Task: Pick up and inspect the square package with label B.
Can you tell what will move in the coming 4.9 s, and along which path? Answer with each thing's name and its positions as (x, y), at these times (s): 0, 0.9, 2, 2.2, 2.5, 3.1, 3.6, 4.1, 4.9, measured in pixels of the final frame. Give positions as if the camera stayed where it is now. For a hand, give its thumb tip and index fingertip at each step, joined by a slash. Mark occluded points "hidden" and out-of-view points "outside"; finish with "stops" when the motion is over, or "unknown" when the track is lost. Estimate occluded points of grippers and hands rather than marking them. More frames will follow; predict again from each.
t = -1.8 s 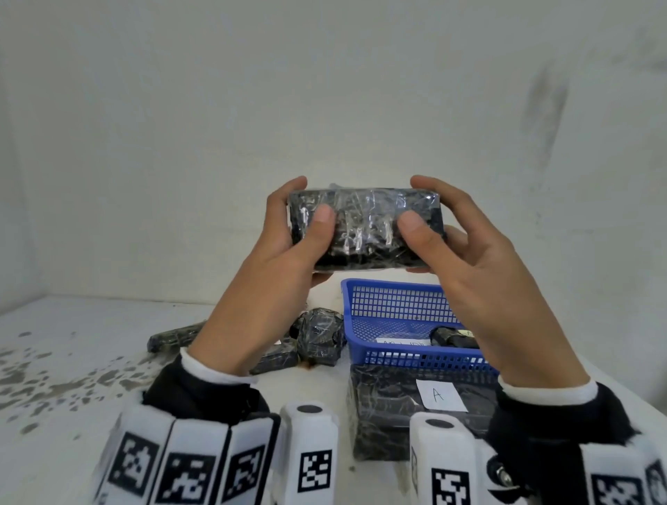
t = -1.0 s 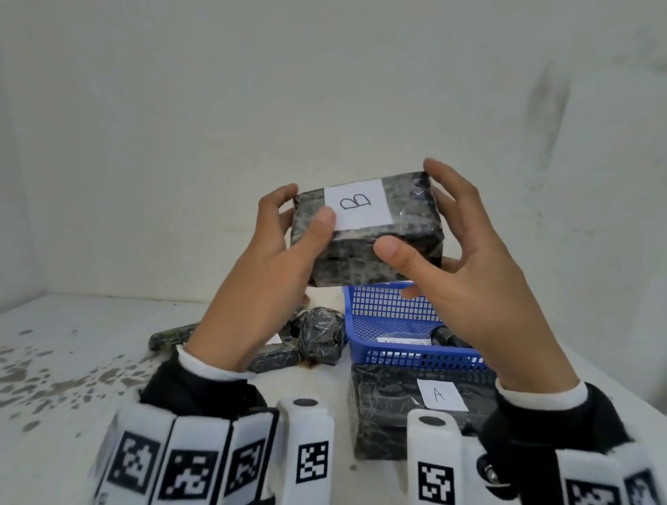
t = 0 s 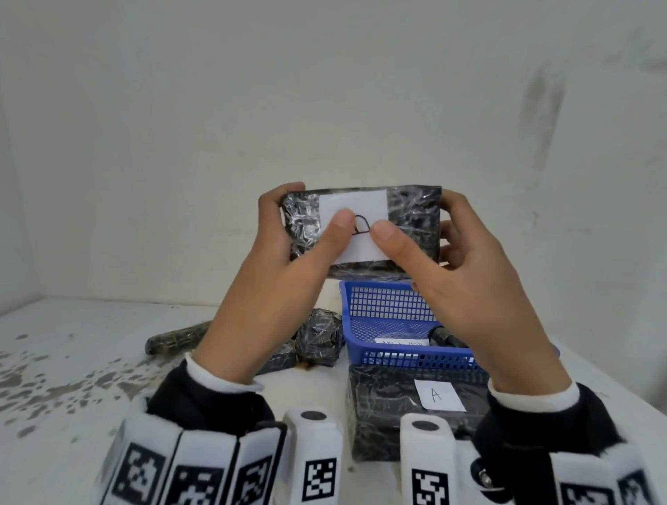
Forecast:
black wrapped package labeled B: (363, 230) (363, 245) (359, 240) (364, 248) (355, 240) (353, 230) (360, 256) (366, 235) (364, 250)
left hand: (352, 214)/(317, 180) (354, 216)/(326, 205) (354, 227)/(345, 193) (362, 211)/(350, 210) (337, 210)/(322, 192) (352, 222)/(338, 183) (362, 226)/(342, 190) (367, 232)/(356, 182) (345, 203)/(340, 213)
right hand: (389, 222)/(398, 194) (408, 235)/(409, 254) (373, 243)/(377, 193) (373, 239)/(383, 206) (365, 239)/(372, 213) (367, 252)/(403, 156) (389, 229)/(402, 169) (384, 232)/(387, 184) (373, 253)/(383, 218)

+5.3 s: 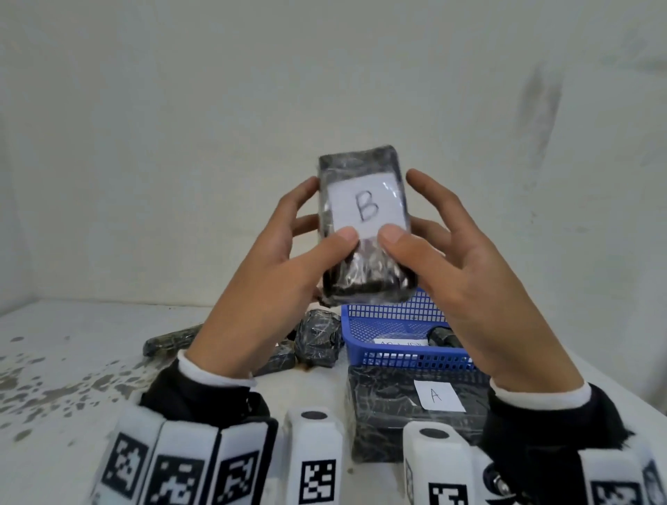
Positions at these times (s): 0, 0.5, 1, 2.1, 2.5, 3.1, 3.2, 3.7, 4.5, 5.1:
black wrapped package labeled B: (366, 224) (362, 262) (360, 270) (390, 245) (373, 228) (367, 249) (365, 245) (364, 244) (566, 355) (630, 456)
left hand: (361, 232)/(335, 170) (368, 224)/(338, 176) (375, 218)/(338, 185) (382, 246)/(355, 195) (369, 245)/(327, 173) (356, 248)/(319, 177) (361, 251)/(317, 176) (342, 226)/(333, 206) (419, 297)/(402, 318) (395, 401)/(355, 357)
right hand: (372, 233)/(398, 162) (387, 244)/(389, 181) (385, 233)/(378, 201) (454, 198)/(429, 163) (414, 240)/(422, 150) (406, 241)/(406, 202) (408, 241)/(404, 188) (418, 233)/(404, 195) (553, 311)/(526, 288) (616, 420)/(620, 437)

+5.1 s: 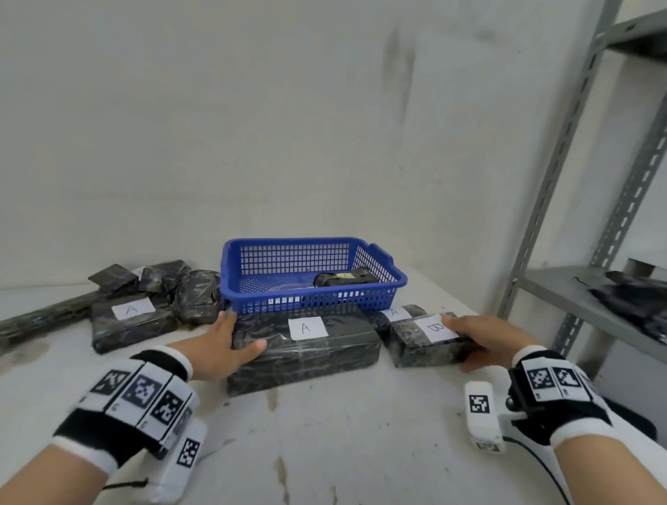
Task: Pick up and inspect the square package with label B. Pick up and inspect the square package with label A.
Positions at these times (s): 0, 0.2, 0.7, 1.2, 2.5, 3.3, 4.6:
black wrapped package labeled B: (429, 340) (420, 338) (408, 337) stops
flat square black package labeled A: (133, 321) (133, 321) (133, 321) (134, 314) (152, 186) (169, 197) (175, 243)
left hand: (267, 338)/(235, 308) (267, 341)/(234, 308) (205, 325)/(193, 339) (157, 335)/(112, 296) (136, 186)/(119, 128) (156, 232)/(131, 147) (180, 271)/(143, 218)
right hand: (438, 321)/(443, 334) (432, 317)/(434, 329) (414, 273)/(414, 276) (260, 300)/(253, 304) (224, 205)/(236, 151) (234, 236)/(254, 158) (215, 275)/(262, 210)

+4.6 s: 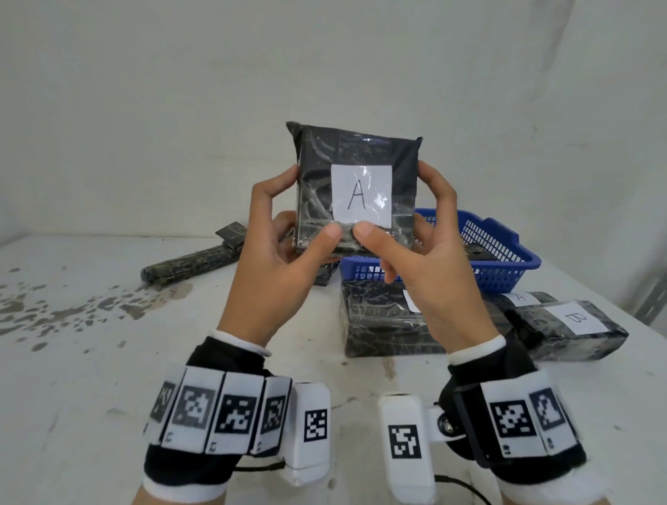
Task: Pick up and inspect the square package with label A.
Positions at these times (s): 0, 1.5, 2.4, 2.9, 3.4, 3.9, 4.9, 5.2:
flat square black package labeled A: (356, 191) (343, 218) (344, 227) (340, 237) (337, 227) (351, 219) (346, 194) (347, 193)
left hand: (338, 225)/(303, 169) (340, 215)/(288, 201) (328, 207)/(289, 154) (309, 191)/(291, 167) (321, 189)/(297, 169) (330, 205)/(325, 184) (318, 211)/(302, 178) (331, 216)/(302, 177)
right hand: (365, 233)/(413, 166) (368, 212)/(403, 183) (355, 220)/(399, 172) (385, 201)/(395, 185) (374, 202)/(404, 172) (362, 215)/(378, 193) (372, 219)/(401, 171) (364, 225)/(403, 168)

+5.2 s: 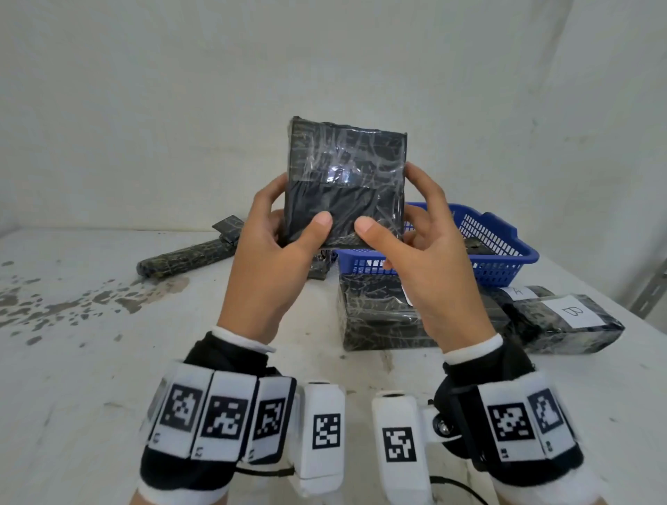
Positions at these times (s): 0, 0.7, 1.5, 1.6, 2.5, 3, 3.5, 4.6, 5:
flat square black package labeled A: (346, 184) (343, 191) (350, 208) (346, 212) (340, 198) (345, 217) (336, 189) (354, 180) (348, 198)
left hand: (329, 209)/(300, 169) (314, 193)/(297, 177) (330, 204)/(304, 161) (332, 203)/(301, 167) (306, 187)/(298, 159) (335, 186)/(321, 182) (318, 208)/(296, 175) (327, 202)/(304, 158) (311, 202)/(298, 185)
right hand: (363, 217)/(403, 160) (371, 211)/(399, 173) (361, 209)/(399, 176) (365, 206)/(389, 173) (383, 194)/(384, 172) (357, 218)/(373, 194) (369, 219)/(387, 163) (363, 213)/(410, 165) (371, 205)/(402, 182)

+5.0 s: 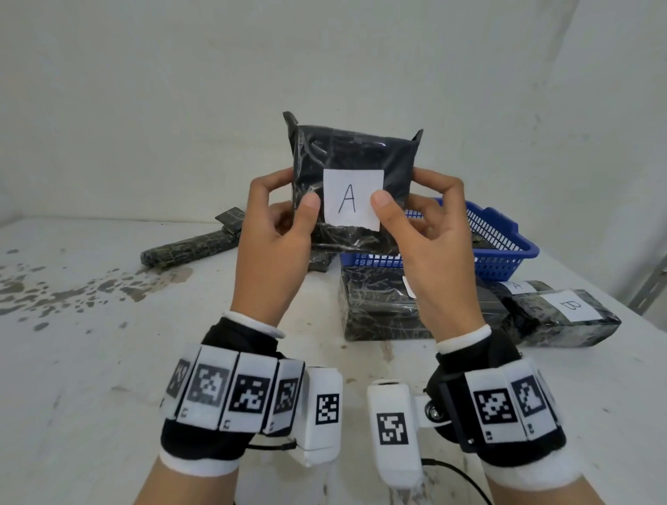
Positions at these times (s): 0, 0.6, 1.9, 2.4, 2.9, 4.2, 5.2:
flat square black package labeled A: (352, 190) (341, 210) (333, 216) (341, 215) (341, 207) (342, 188) (351, 203)
left hand: (316, 193)/(304, 176) (318, 179)/(288, 186) (309, 158)/(304, 166) (321, 202)/(291, 181) (327, 190)/(304, 152) (338, 211)/(295, 162) (340, 208)/(307, 177)
right hand: (375, 196)/(406, 174) (367, 197)/(402, 175) (355, 200)/(367, 172) (386, 194)/(383, 201) (373, 197)/(373, 198) (361, 218)/(394, 167) (362, 212)/(384, 184)

